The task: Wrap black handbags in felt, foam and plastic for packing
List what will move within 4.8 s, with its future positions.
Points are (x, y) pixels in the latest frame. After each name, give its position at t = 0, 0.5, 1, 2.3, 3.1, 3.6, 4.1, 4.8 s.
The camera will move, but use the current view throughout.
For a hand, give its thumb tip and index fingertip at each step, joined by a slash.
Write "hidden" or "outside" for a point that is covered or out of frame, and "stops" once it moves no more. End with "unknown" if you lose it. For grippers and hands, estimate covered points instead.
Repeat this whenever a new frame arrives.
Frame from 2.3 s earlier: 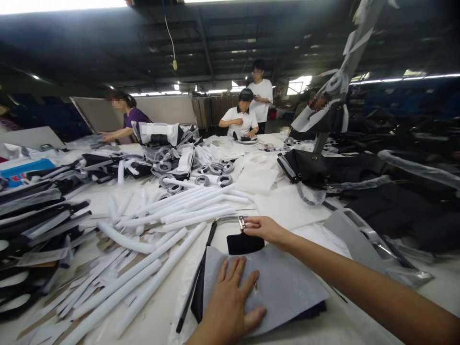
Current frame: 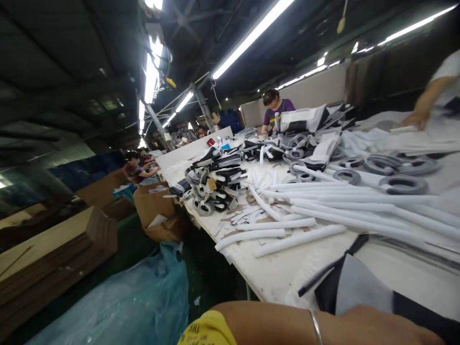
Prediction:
black handbag with gray felt cover: (385, 302) (385, 302) (385, 302) outside outside outside outside outside

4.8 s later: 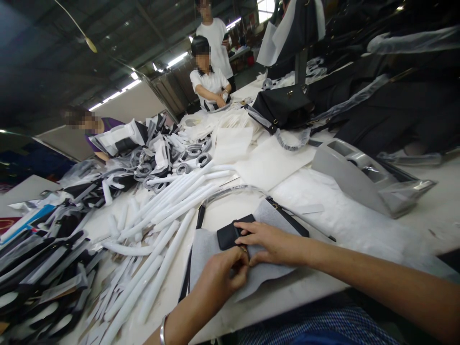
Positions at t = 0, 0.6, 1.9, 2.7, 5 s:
black handbag with gray felt cover: (243, 251) (244, 252) (245, 249) (246, 252) (247, 234)
left hand: (241, 269)/(248, 271) outside (250, 292)/(255, 271) (247, 291)/(249, 271) unknown
right hand: (252, 265)/(236, 244) (251, 264)/(236, 245) (250, 262)/(236, 247) (237, 262)/(240, 261) unknown

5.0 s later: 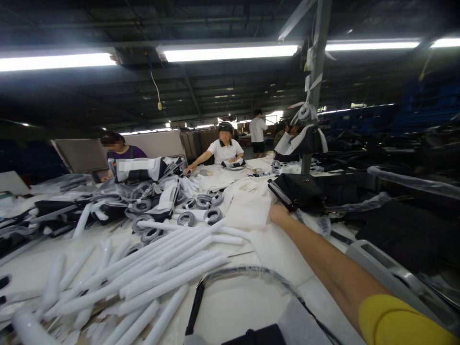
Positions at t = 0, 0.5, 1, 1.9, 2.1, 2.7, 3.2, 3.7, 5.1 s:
black handbag with gray felt cover: (262, 335) (262, 335) (262, 335) (262, 335) (262, 335) (262, 335) (262, 335) hidden outside
folded white foam sheet: hidden (276, 199) (276, 253) outside outside outside outside hidden outside
white foam tube: (167, 318) (167, 318) (167, 318) (167, 318) (167, 318) (167, 318) outside outside hidden

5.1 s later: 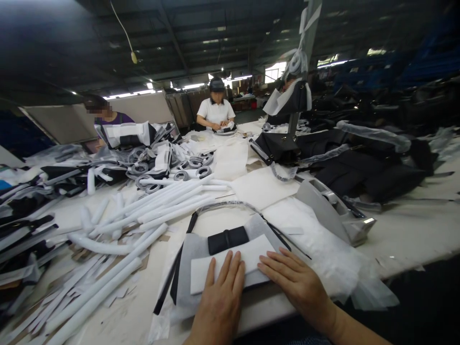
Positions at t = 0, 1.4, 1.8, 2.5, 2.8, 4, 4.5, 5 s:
black handbag with gray felt cover: (230, 261) (221, 259) (215, 253) (212, 239) (212, 241) (212, 249) (219, 256) (220, 260)
folded white foam sheet: (231, 265) (217, 262) (194, 262) (187, 251) (188, 252) (193, 255) (218, 262) (220, 264)
small white strip: (290, 231) hidden (285, 231) (326, 191) hidden hidden hidden hidden
left hand: (234, 285)/(246, 263) (243, 280)/(252, 258) (225, 263)/(227, 243) (213, 253)/(209, 230) unknown
right hand: (278, 273)/(259, 265) (281, 260)/(273, 248) (284, 244)/(276, 237) (347, 201)/(334, 202) (377, 216)/(370, 210) (241, 264)/(232, 248) (264, 235)/(263, 241) unknown

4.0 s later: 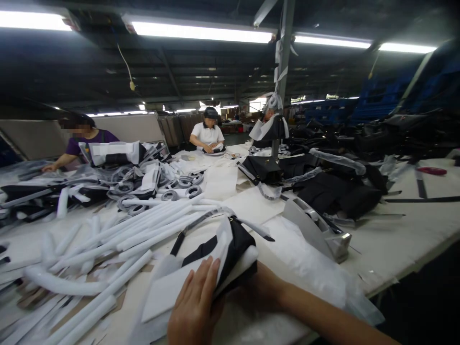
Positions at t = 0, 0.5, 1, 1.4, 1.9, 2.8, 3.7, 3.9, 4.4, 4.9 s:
black handbag with gray felt cover: (203, 276) (211, 284) stops
folded white foam sheet: (183, 285) (210, 291) (211, 294) (210, 296) (212, 291) (210, 291) (212, 289) stops
translucent plastic strip: hidden hidden hidden (222, 224) (206, 271) (258, 333) (256, 323) (252, 320) stops
left hand: (212, 287)/(216, 263) (238, 309)/(246, 290) (239, 313)/(249, 295) (238, 313)/(248, 294) (237, 311)/(248, 292) (234, 314)/(242, 295) (235, 311)/(242, 284) stops
right hand: (234, 291)/(225, 273) (257, 256)/(255, 262) unknown

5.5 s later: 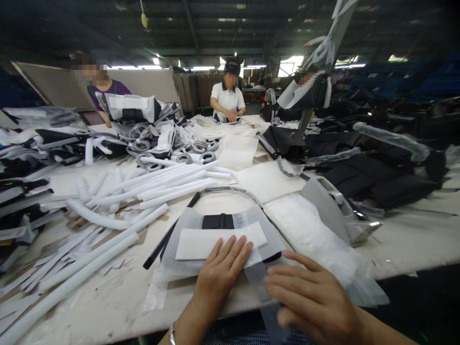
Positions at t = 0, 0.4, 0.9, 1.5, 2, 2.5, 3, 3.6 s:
translucent plastic strip: (259, 280) (253, 260) (254, 256) (258, 271) (264, 301) (264, 299) (254, 252) (251, 235)
left hand: (241, 263)/(251, 245) (242, 262)/(251, 243) (247, 260)/(252, 243) (247, 261)/(253, 244) (243, 260)/(255, 246) (246, 264)/(256, 249) (247, 264)/(251, 253) (244, 274)/(257, 254)
right hand: (278, 317)/(265, 289) (255, 263)/(250, 255) (259, 258)/(253, 254) (291, 296)/(267, 289) (279, 326)/(263, 317) (283, 328)/(263, 318) (259, 243)/(246, 243) (249, 239)/(251, 239)

